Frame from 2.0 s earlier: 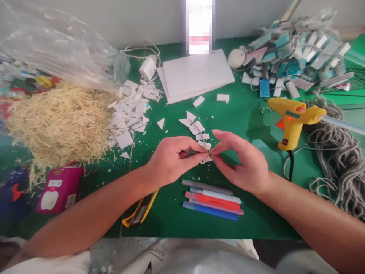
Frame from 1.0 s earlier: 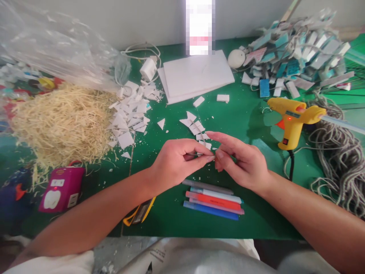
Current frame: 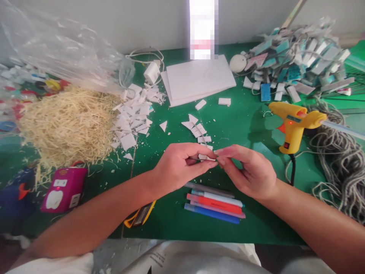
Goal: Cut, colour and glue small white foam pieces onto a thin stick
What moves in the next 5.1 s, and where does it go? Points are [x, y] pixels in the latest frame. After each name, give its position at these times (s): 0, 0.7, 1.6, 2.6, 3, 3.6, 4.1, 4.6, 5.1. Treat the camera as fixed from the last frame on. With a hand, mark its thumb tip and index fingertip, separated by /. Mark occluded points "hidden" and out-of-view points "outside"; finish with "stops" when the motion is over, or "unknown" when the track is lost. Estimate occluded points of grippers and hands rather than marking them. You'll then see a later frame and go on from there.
thin stick strung with white foam pieces: [201, 137] [202, 137] [202, 136] [201, 138] [202, 134] [202, 133] [203, 132] [203, 133] [208, 132]
left hand: [213, 163]/[215, 161] [211, 153]/[210, 154] [212, 163]/[213, 162] [201, 154]/[202, 158] [197, 150]/[198, 153] [201, 147]/[203, 152] stops
right hand: [222, 157]/[214, 159] [217, 156]/[221, 139] [222, 159]/[210, 159] [210, 164]/[208, 155] [214, 156]/[204, 148] [215, 152]/[204, 145] [214, 152]/[204, 147] [214, 152]/[201, 148] [213, 150]/[198, 145]

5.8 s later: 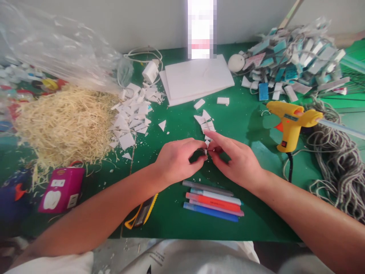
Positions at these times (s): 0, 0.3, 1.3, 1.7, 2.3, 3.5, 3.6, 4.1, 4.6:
left hand: [201, 152]/[206, 148] [199, 153]/[204, 147] [198, 157]/[209, 156] [204, 151]/[203, 152] [204, 154]/[208, 157] [202, 160]/[206, 159] [201, 159]/[206, 158] [215, 161]/[219, 151] [214, 156]/[213, 159]
right hand: [215, 149]/[199, 134] [223, 148]/[211, 132] [225, 148]/[216, 150] [225, 150]/[211, 145] [223, 150]/[209, 144] [228, 157]/[220, 165] [229, 159]/[222, 167] [224, 157]/[217, 162] [223, 154]/[215, 149]

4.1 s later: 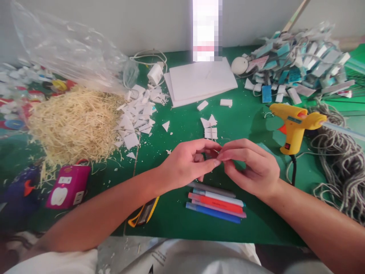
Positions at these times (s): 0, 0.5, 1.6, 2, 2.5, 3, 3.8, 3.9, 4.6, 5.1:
left hand: [218, 162]/[221, 152] [217, 157]/[216, 159] [216, 156]/[213, 160] [211, 154]/[218, 150] [206, 155]/[217, 152] [208, 156]/[211, 157] [210, 155]/[210, 156] [210, 155]/[211, 155] [209, 153]/[210, 157] [210, 154]/[214, 157]
right hand: [226, 158]/[220, 163] [225, 154]/[218, 149] [220, 152]/[215, 155] [221, 151]/[217, 154] [218, 155]/[214, 160] [219, 155]/[216, 159] [219, 155]/[218, 159] stops

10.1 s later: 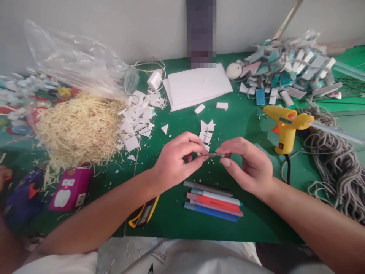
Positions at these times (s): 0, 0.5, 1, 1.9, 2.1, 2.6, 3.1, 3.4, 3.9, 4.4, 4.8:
thin stick strung with white foam pieces: [206, 135] [209, 101] hidden hidden hidden hidden hidden hidden hidden hidden hidden
white foam sheet: [199, 86] [199, 86] [199, 86] [206, 83] [206, 79] [199, 80] [199, 74] [204, 70] [201, 77] [199, 82] [199, 82]
white foam sheet: [167, 89] [167, 89] [167, 89] [167, 89] [167, 89] [205, 100] [204, 85] [218, 72] [205, 61] [216, 142] [229, 152]
left hand: [205, 155]/[206, 158] [231, 42]/[229, 43] outside [187, 105]/[185, 99] [185, 93]/[184, 91] [185, 108]/[182, 102] [184, 96]/[182, 100] [178, 72]/[185, 67] [159, 41]/[146, 27] [190, 118]/[191, 115] [182, 124]/[183, 121]
right hand: [221, 158]/[219, 157] [221, 153]/[214, 152] [224, 151]/[212, 149] [218, 153]/[209, 150] [219, 152]/[209, 150] [219, 152]/[210, 149] [219, 152]/[209, 149] [219, 152]/[209, 150] [219, 155]/[208, 152] [221, 221]/[211, 208] [208, 187]/[198, 170]

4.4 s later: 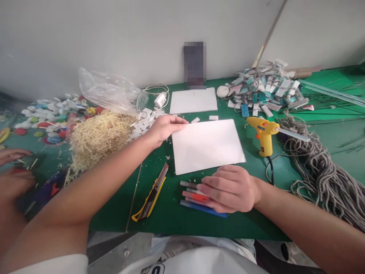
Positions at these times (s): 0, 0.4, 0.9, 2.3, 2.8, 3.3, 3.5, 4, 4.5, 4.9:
white foam sheet: [207, 145] [214, 152] stops
small white foam rectangle: [196, 120] [196, 120] [196, 120] [212, 122] stops
left hand: [185, 127]/[187, 125] [179, 131]/[180, 130] [171, 155]/[169, 148] [210, 118]/[210, 119] [189, 94]/[191, 75] [197, 73]/[185, 84] [198, 79]/[185, 85] [197, 87]/[187, 89] stops
right hand: [205, 203]/[197, 194] [198, 181]/[190, 168] [197, 170]/[191, 163] [201, 167]/[196, 165] stops

